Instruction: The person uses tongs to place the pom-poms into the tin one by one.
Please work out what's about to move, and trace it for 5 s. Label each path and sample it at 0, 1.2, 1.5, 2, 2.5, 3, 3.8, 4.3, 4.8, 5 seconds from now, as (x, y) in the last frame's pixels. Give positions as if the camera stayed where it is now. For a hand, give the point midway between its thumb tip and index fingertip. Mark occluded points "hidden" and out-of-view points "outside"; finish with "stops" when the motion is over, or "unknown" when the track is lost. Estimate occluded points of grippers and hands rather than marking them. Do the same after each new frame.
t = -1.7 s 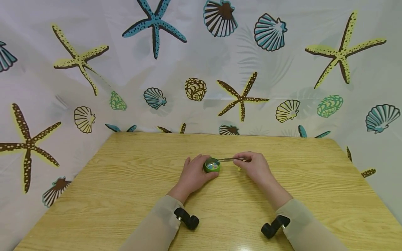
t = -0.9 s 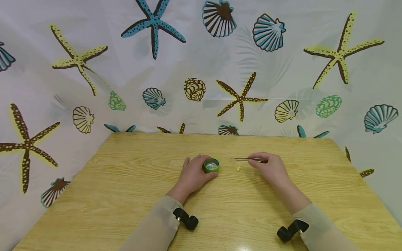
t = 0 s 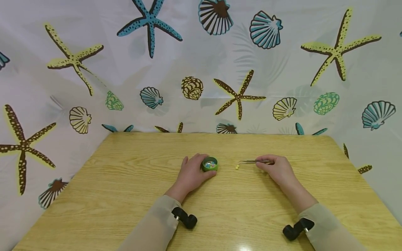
metal tweezers: (256, 162) (253, 163) (251, 163) (250, 163) (250, 163) (250, 163) (249, 162) (249, 162) (249, 161) (247, 158)
small yellow pom-pom: (238, 166) (238, 166) (238, 166) (238, 166) (238, 166) (238, 166) (238, 166) (233, 164) (232, 163) (230, 160)

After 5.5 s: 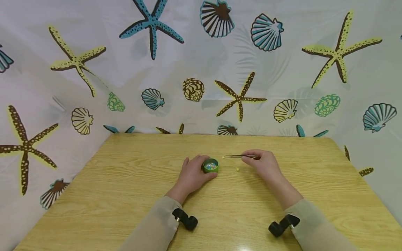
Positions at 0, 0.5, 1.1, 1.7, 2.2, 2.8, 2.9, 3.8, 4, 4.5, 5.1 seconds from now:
metal tweezers: (241, 156) (231, 156) (228, 159) (228, 161) (229, 160) (240, 157) (242, 158) (254, 162) (255, 164) stops
small yellow pom-pom: (224, 158) (213, 158) (211, 161) hidden hidden hidden hidden hidden hidden hidden hidden
right hand: (227, 153) (219, 153) (216, 156) (216, 157) (217, 157) (227, 154) (229, 154) (239, 158) (239, 160) stops

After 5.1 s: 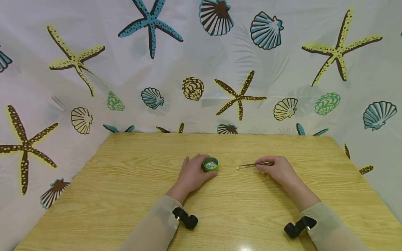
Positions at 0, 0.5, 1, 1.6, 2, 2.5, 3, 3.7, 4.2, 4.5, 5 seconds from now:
metal tweezers: (256, 165) (256, 164) (255, 165) (255, 163) (254, 159) (248, 156) (237, 154) (229, 156) stops
small yellow pom-pom: (237, 168) (237, 168) (238, 168) (238, 165) (238, 161) (230, 157) (220, 156) (212, 158) (212, 159) (212, 160) hidden
right hand: (239, 161) (239, 161) (240, 161) (240, 159) (239, 156) (234, 152) (225, 151) (218, 152) stops

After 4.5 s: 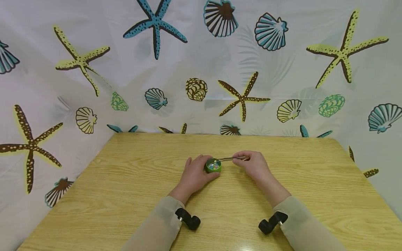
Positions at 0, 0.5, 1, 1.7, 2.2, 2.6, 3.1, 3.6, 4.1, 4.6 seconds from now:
metal tweezers: (232, 158) (232, 158) (234, 157) (245, 156) (255, 156) (261, 156) (264, 155) (265, 157) (265, 159) (262, 160)
right hand: (220, 156) (220, 155) (221, 154) (230, 153) (240, 152) (245, 152) (248, 152) (248, 153) (248, 157) (248, 159)

